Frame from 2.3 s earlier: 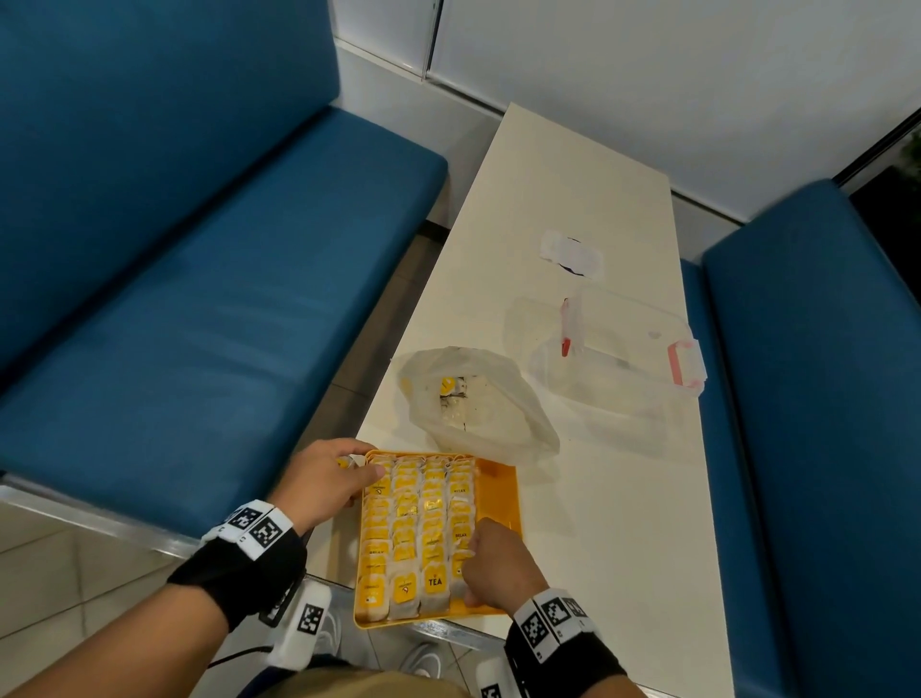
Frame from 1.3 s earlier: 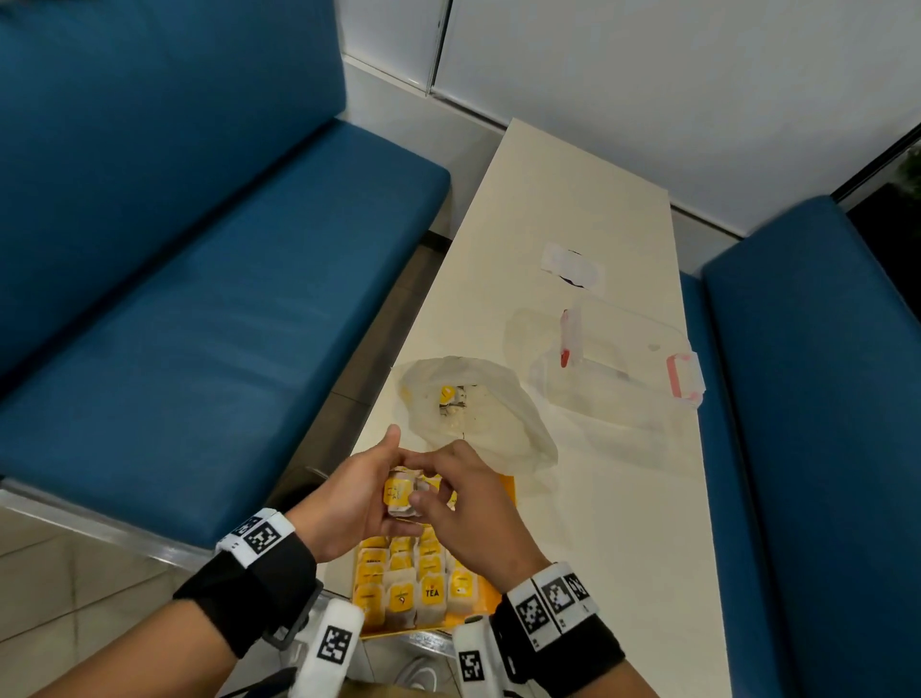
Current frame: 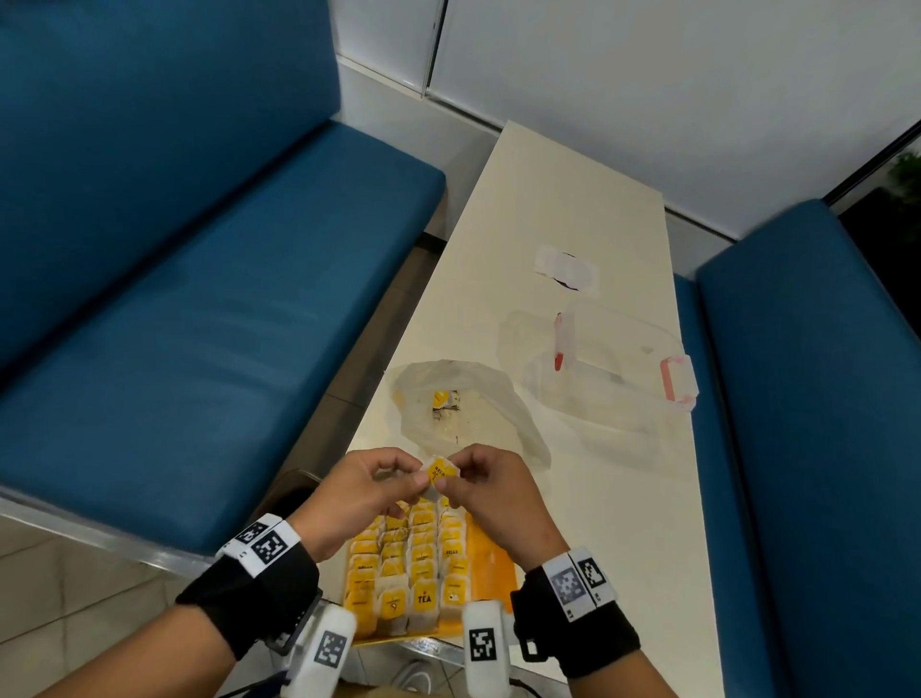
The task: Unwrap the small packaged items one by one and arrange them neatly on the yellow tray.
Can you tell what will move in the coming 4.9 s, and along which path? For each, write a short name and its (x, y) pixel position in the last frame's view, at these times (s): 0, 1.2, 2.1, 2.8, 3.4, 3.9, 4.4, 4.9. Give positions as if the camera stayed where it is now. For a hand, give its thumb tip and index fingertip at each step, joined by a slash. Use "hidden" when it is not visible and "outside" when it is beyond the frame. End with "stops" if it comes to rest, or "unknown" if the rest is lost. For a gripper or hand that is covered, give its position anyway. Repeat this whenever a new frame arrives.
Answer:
yellow tray: (427, 567) (424, 558) (413, 570) (413, 570) (413, 570) (414, 562) (408, 596) (412, 598)
yellow-tagged tea bag: (442, 471) (448, 617) (444, 633) stops
yellow-tagged tea bag: hidden hidden hidden (402, 481) (416, 489) (470, 514) (472, 528) (473, 526)
left hand: (425, 478)/(426, 481) (367, 480)/(371, 466) (333, 454)/(341, 465) (380, 506)/(416, 464) (435, 490)/(430, 502) (366, 468)/(375, 459) (367, 489)/(381, 487) (368, 492)/(382, 492)
right hand: (439, 482)/(441, 473) (471, 594)/(462, 568) (490, 541)/(485, 527) (395, 531)/(393, 493) (439, 488)/(436, 487) (490, 498)/(478, 500) (487, 517)/(484, 520) (483, 515)/(492, 517)

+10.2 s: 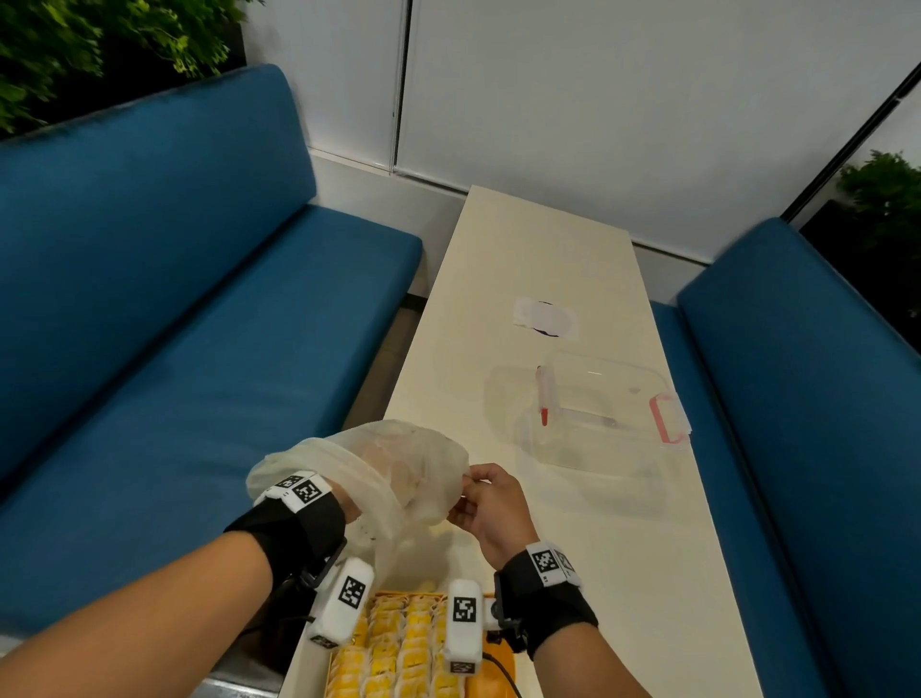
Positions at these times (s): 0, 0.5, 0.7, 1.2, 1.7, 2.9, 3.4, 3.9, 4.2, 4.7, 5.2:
translucent plastic bag: (381, 476) (402, 451) (415, 455) (427, 442) (433, 442) (415, 462) stops
bunch of yellow-tagged tea bags: hidden (408, 480) (412, 473) (377, 472) (380, 462) (402, 587) (417, 586) (406, 588) (404, 590) stops
yellow-tagged tea bag: hidden hidden hidden hidden hidden (446, 554) (462, 568) (476, 601) (475, 631) (475, 622) (475, 620)
left hand: (372, 479)/(366, 492) (416, 462)/(431, 460) (433, 466)/(430, 459) (404, 488)/(396, 481) (408, 470)/(402, 462) (427, 549)/(432, 549) (458, 568)/(459, 569) (434, 571)/(441, 570) (434, 574)/(432, 576) (435, 579)/(441, 573) (425, 544)/(449, 564)
right hand: (461, 482)/(460, 478) (407, 512)/(432, 478) (472, 474)/(467, 476) (501, 441)/(493, 442) (504, 446)/(499, 447) (462, 545)/(458, 545) (473, 556)/(472, 557) (497, 601)/(487, 606) (487, 624)/(486, 625) (481, 603)/(486, 603) (469, 570)/(472, 561)

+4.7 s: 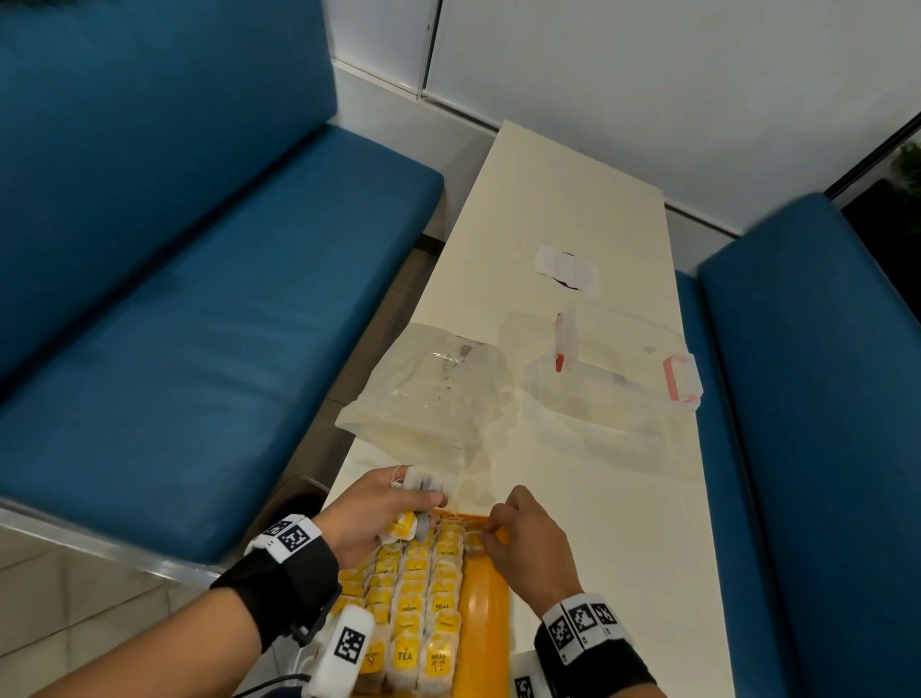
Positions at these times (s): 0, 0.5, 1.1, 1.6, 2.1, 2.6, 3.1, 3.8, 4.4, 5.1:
bunch of yellow-tagged tea bags: (412, 507) (417, 510) (421, 508) (415, 505) (415, 509) (412, 519) (398, 525) (396, 528) (401, 533) (410, 535)
yellow-tagged tea bag: hidden hidden (457, 485) (465, 487) (451, 492) (456, 498) (478, 569) (474, 551) stops
left hand: (443, 498)/(447, 494) (437, 465)/(457, 487) (444, 462)/(461, 481) (445, 460)/(458, 465) (453, 485)/(460, 488) (455, 483)/(461, 495) (436, 482)/(440, 498) (436, 488)/(440, 502) (433, 473)/(458, 500) (444, 458)/(467, 463)
right hand: (481, 526)/(485, 527) (476, 494)/(480, 486) (467, 483)/(449, 465) (477, 485)/(475, 483) (504, 490)/(472, 459) (481, 491)/(468, 484) (497, 555)/(482, 552) (480, 536)/(485, 547) (451, 510)/(445, 489) (454, 489)/(452, 477)

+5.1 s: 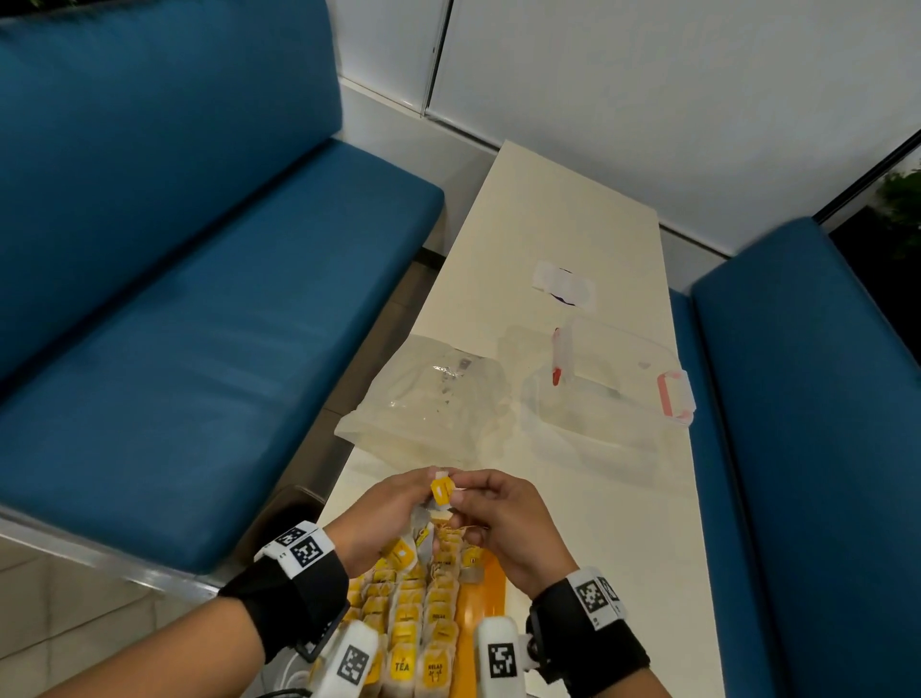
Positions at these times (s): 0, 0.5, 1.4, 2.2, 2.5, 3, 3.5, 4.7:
yellow-tagged tea bag: (442, 492) (460, 486) (475, 580) (473, 575) (474, 577) (474, 577) (474, 577) hidden
yellow-tagged tea bag: hidden hidden hidden hidden hidden (429, 518) (458, 506) (479, 587)
left hand: (443, 468)/(466, 473) (448, 498)/(455, 487) (431, 503)/(440, 493) (417, 456)/(450, 492) (420, 451)/(458, 490) (442, 453)/(478, 499) (447, 510)/(446, 512) (461, 527)/(457, 489)
right hand: (452, 498)/(451, 487) (484, 478)/(484, 480) (492, 545)/(489, 563) (485, 538)/(485, 538) (487, 509)/(478, 501) (439, 515)/(438, 520) (480, 494)/(480, 499) (496, 576)/(478, 583)

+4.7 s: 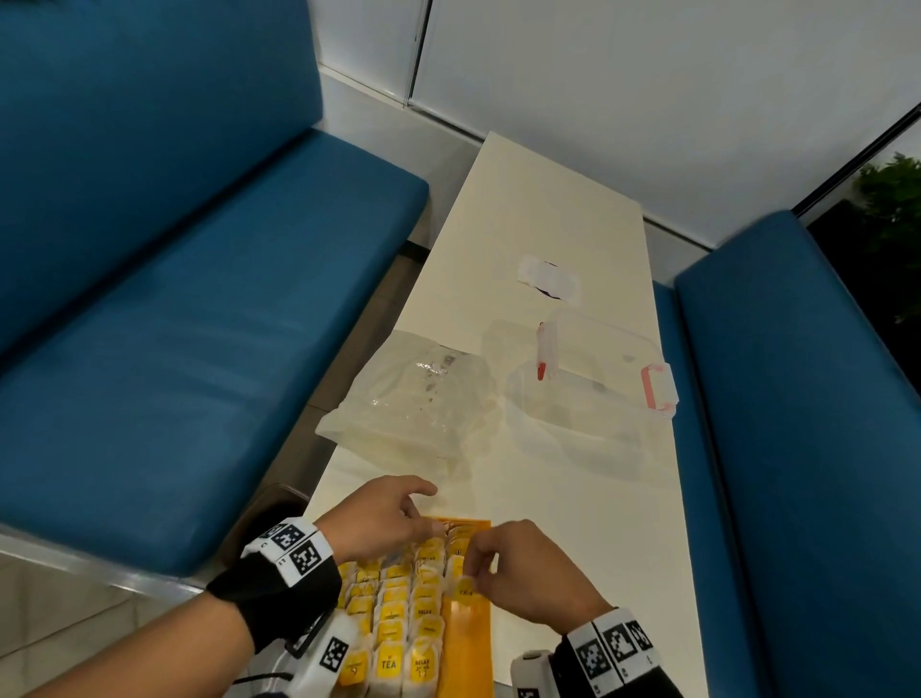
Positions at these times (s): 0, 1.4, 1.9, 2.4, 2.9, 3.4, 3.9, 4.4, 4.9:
bunch of yellow-tagged tea bags: hidden (405, 530) (404, 529) (394, 549) (386, 552) (382, 548) (405, 533) (419, 509) (427, 500)
yellow-tagged tea bag: hidden hidden (416, 502) (434, 518) (460, 634) (456, 597) stops
left hand: (445, 525)/(442, 486) (421, 460)/(444, 495) (419, 455)/(447, 489) (438, 504)/(442, 523) (432, 501)/(436, 508) (415, 489)/(431, 509) (420, 461)/(451, 497) (405, 436)/(447, 476) (422, 470)/(452, 469)
right hand: (481, 573)/(463, 580) (416, 546)/(420, 527) (428, 518)/(417, 506) (460, 518)/(446, 509) (482, 611)/(464, 618) (466, 566)/(465, 569) (421, 537)/(408, 507) (407, 530)/(398, 496) (433, 507)/(437, 470)

